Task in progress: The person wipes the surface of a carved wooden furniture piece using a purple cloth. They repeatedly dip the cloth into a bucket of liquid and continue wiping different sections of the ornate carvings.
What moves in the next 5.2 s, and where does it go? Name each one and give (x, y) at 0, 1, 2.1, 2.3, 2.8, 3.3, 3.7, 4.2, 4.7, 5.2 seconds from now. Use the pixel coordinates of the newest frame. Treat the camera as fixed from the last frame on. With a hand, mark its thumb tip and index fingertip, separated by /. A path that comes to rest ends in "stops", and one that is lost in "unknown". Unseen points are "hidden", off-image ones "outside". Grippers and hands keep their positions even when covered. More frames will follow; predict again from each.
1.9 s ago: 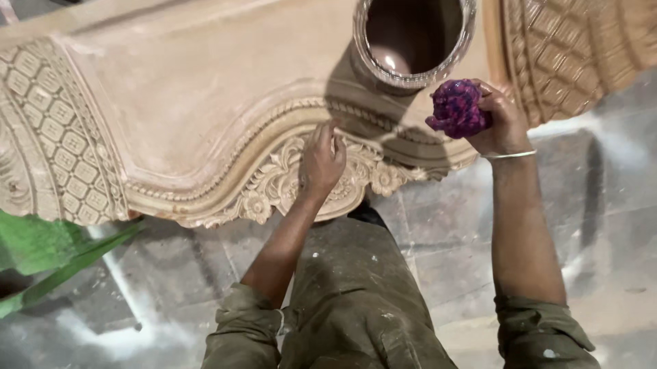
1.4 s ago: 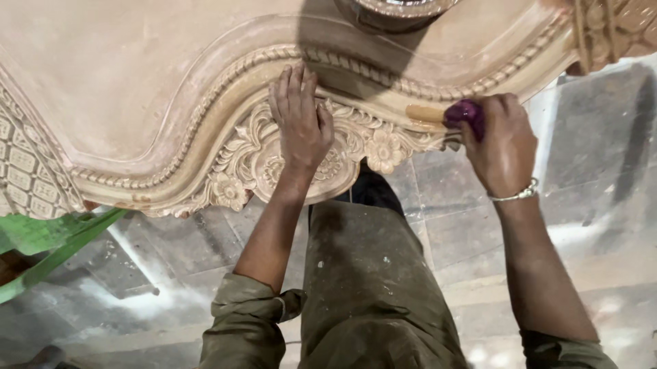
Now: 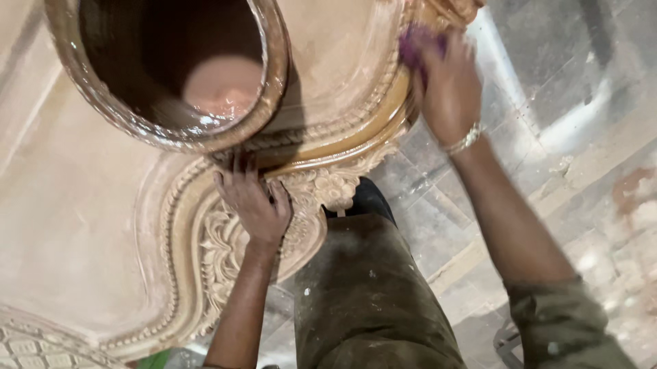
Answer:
purple striped cloth: (419, 47) outside outside (396, 49) (287, 114) (157, 161) (365, 1) (184, 173) (170, 161) (158, 323)
left hand: (273, 179)/(250, 159) (290, 167)/(259, 144) (323, 170)/(312, 140) (285, 172)/(269, 150) (221, 211)/(185, 205) (215, 215)/(172, 208) (220, 212)/(171, 206) (194, 263)/(150, 265) (132, 349)/(95, 353) outside
right hand: (417, 60)/(414, 35) (441, 16)/outside (439, 12)/outside (396, 76)/(387, 36) (304, 146)/(269, 139) (192, 165)/(151, 161) (387, 17)/(363, 19) (198, 185)/(172, 192) (183, 161)/(155, 161) (178, 340)/(151, 339)

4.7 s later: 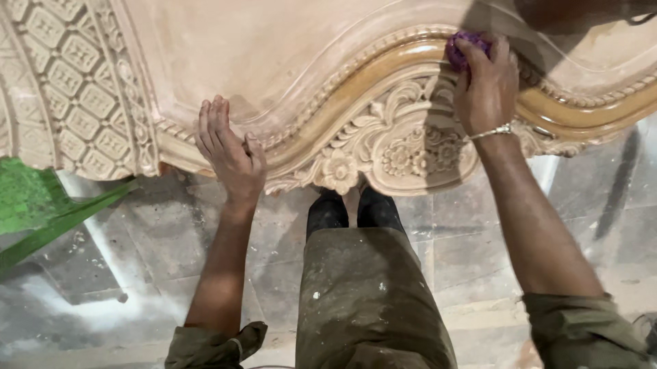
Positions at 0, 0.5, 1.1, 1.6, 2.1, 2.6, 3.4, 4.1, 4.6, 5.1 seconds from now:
purple striped cloth: (465, 50) (259, 136) (291, 123) (241, 147) (192, 137) (163, 115) (166, 142) (266, 156) (211, 160) (381, 67)
left hand: (249, 133)/(226, 101) (200, 128)/(173, 104) (154, 129)/(132, 107) (122, 113)/(102, 86) (116, 119)/(107, 89) (111, 117)/(113, 90) (105, 111)/(108, 87) (116, 113)/(119, 89) (132, 113)/(131, 93) (136, 111)/(129, 87)
right hand: (469, 62)/(461, 38) (256, 164)/(238, 140) (297, 145)/(276, 121) (242, 168)/(229, 143) (193, 147)/(186, 124) (162, 131)/(150, 114) (171, 151)/(162, 130) (262, 159)/(255, 147) (229, 168)/(220, 152) (386, 69)/(387, 63)

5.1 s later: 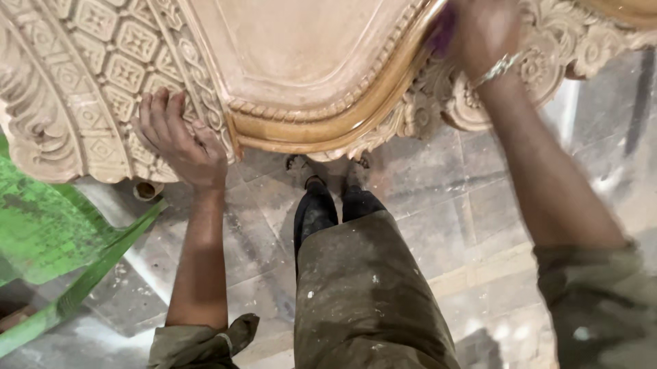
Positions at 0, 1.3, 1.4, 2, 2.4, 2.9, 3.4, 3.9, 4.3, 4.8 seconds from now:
purple striped cloth: (445, 29) (319, 139) (263, 141) outside outside outside outside outside outside (645, 0)
left hand: (198, 118)/(181, 92) (160, 113)/(121, 86) (155, 117)/(115, 86) (170, 100)/(130, 72) (255, 19)/outside outside outside outside outside outside
right hand: (451, 30)/(451, 24) (316, 162)/(283, 144) (266, 170)/(236, 152) (568, 42)/(574, 11) (486, 21)/outside (653, 52)/outside (631, 57)/outside (649, 60)/outside outside (590, 47)/outside

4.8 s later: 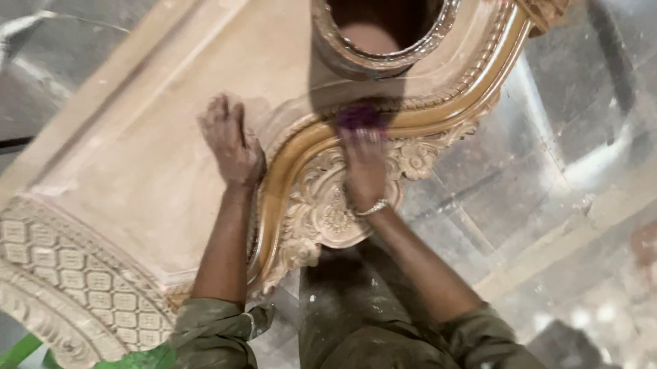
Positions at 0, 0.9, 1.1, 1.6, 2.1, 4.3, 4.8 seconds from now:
purple striped cloth: (361, 121) (363, 182) (431, 150) (532, 49) (492, 60) outside outside
left hand: (249, 133)/(240, 107) (327, 163)/(330, 157) (380, 154)/(381, 122) (477, 36)/(484, 8) (532, 16)/(485, 20) (545, 32)/(549, 13) (482, 23)/(468, 24)
right hand: (358, 159)/(344, 129) (415, 162)/(413, 158) (471, 119)/(462, 124) (619, 12)/(601, 18) (539, 21)/(521, 1) unknown

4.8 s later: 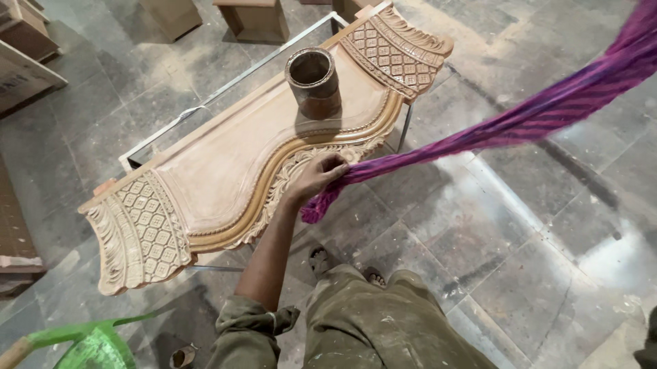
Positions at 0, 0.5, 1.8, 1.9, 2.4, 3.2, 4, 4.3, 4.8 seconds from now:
purple striped cloth: (503, 128) (442, 91) (373, 211) (382, 214) (381, 237) (361, 232) (358, 211) (357, 198) (357, 203)
left hand: (346, 170)/(346, 171) (298, 153)/(298, 154) (358, 190)/(371, 188) (369, 195)/(382, 196) (342, 222)/(365, 230) (336, 225)/(347, 227) (342, 204)/(338, 190) (338, 200)/(336, 195) (343, 209)/(336, 207)

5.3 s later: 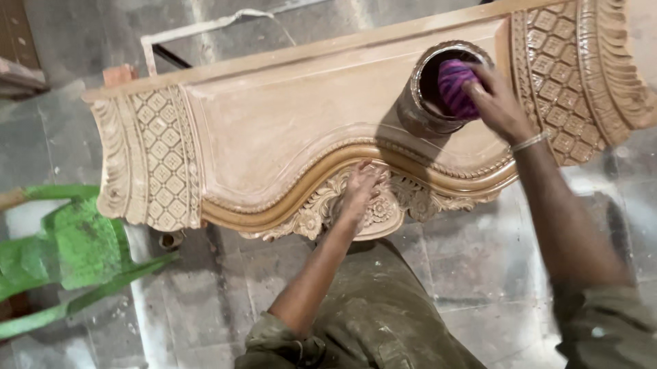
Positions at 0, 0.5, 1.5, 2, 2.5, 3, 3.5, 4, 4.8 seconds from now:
purple striped cloth: (458, 87) (452, 97) (498, 113) (413, 204) (355, 203) (328, 196) (336, 194) (363, 206) (399, 174)
left hand: (377, 172)/(367, 161) (345, 187)/(348, 180) (348, 193)/(352, 190) (327, 186)/(328, 178) (327, 179)/(337, 164) (325, 176)/(335, 160) (335, 162)/(345, 149) (344, 155)/(355, 141) (351, 158)/(363, 142)
right hand: (461, 87)/(461, 69) (444, 92)/(433, 67) (503, 91)/(502, 91) (419, 205)/(418, 191) (348, 213)/(347, 202) (324, 209)/(326, 194) (332, 207)/(341, 189) (353, 207)/(358, 200) (394, 178)/(398, 172)

